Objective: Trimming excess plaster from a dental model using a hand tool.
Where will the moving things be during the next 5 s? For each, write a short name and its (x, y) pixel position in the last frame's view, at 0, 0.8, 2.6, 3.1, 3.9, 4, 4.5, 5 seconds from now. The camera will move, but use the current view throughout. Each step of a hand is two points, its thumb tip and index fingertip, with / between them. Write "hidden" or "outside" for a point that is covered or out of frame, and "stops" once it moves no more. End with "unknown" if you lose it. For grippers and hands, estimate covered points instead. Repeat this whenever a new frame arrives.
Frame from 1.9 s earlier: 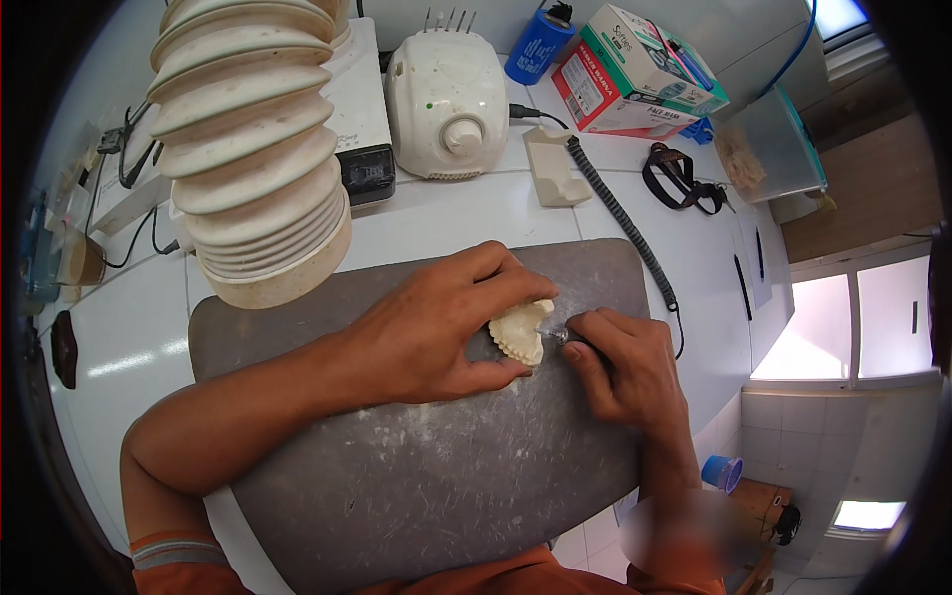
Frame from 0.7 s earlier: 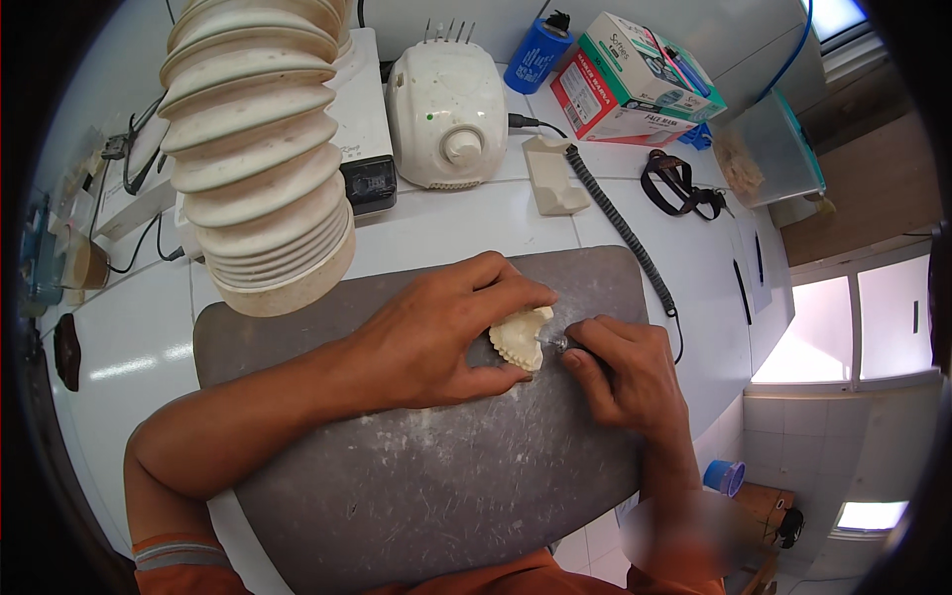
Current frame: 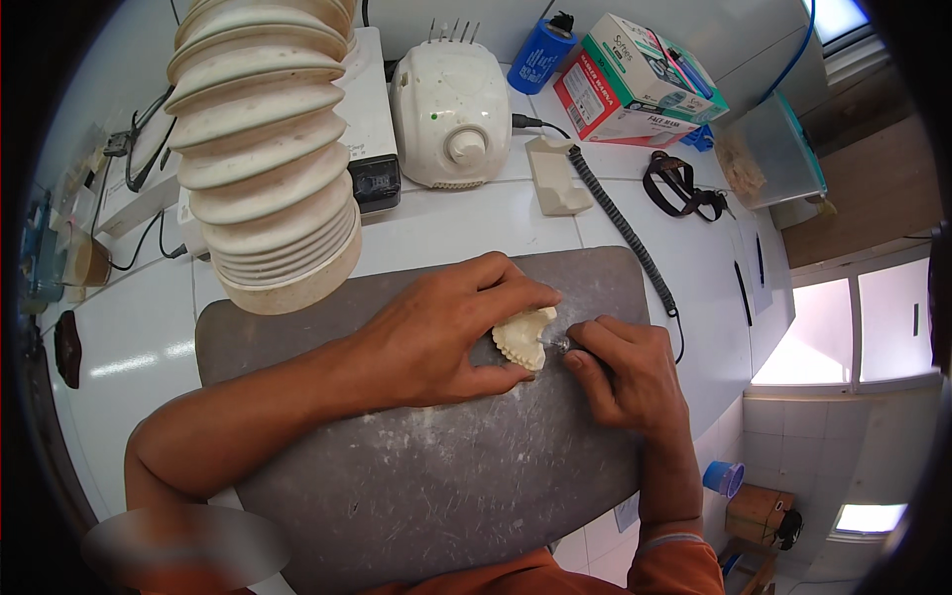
cream plaster dental model: (522, 338) (521, 305) (516, 304) (507, 287) (499, 293) (497, 291) (519, 315) (522, 329)
corded rotary dental handpiece: (573, 344) (629, 293) (622, 268) (620, 269) (619, 266) (616, 265) (605, 314) (590, 329)
left hand: (513, 379)/(557, 299) (515, 349)/(547, 265) (489, 332)/(555, 272) (484, 318)/(545, 251) (501, 336)/(536, 255) (501, 335)/(528, 254) (521, 359)/(544, 272) (518, 375)/(544, 292)
right hand: (567, 357)/(577, 347) (609, 282)/(614, 276) (606, 256)/(616, 263) (605, 258)/(615, 263) (604, 256)/(614, 261) (604, 255)/(614, 264) (595, 311)/(608, 316) (572, 333)/(597, 335)

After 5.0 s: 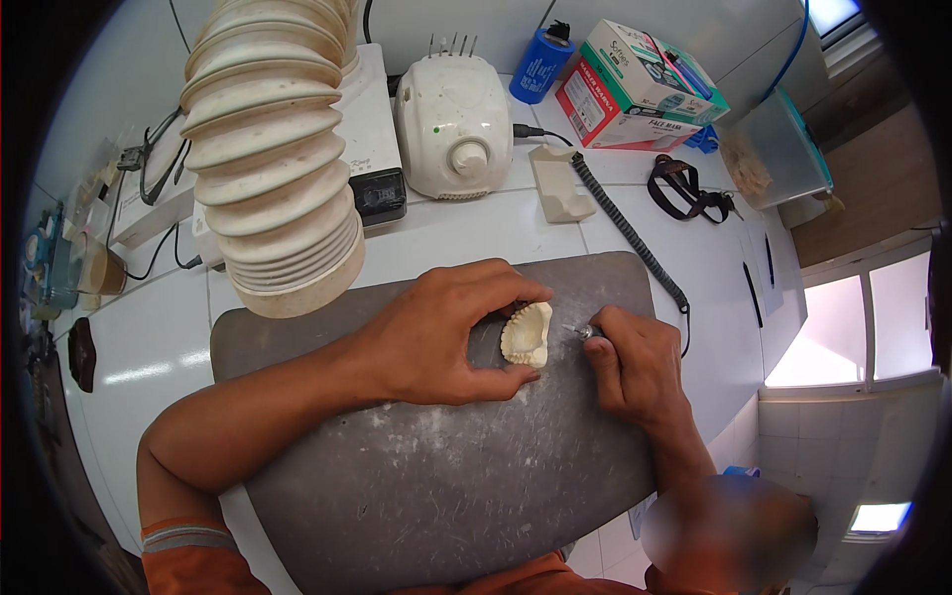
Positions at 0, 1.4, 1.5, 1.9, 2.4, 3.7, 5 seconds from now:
left hand: (524, 380)/(548, 298) (519, 376)/(549, 295) (517, 376)/(549, 295) (511, 375)/(551, 291) (507, 375)/(553, 294) (505, 375)/(553, 294) (514, 376)/(543, 297)
right hand: (578, 337)/(603, 339) (570, 338)/(595, 342) (569, 338)/(594, 342) (571, 336)/(596, 343) (567, 337)/(595, 343) (562, 341)/(591, 345) (559, 345)/(592, 348)

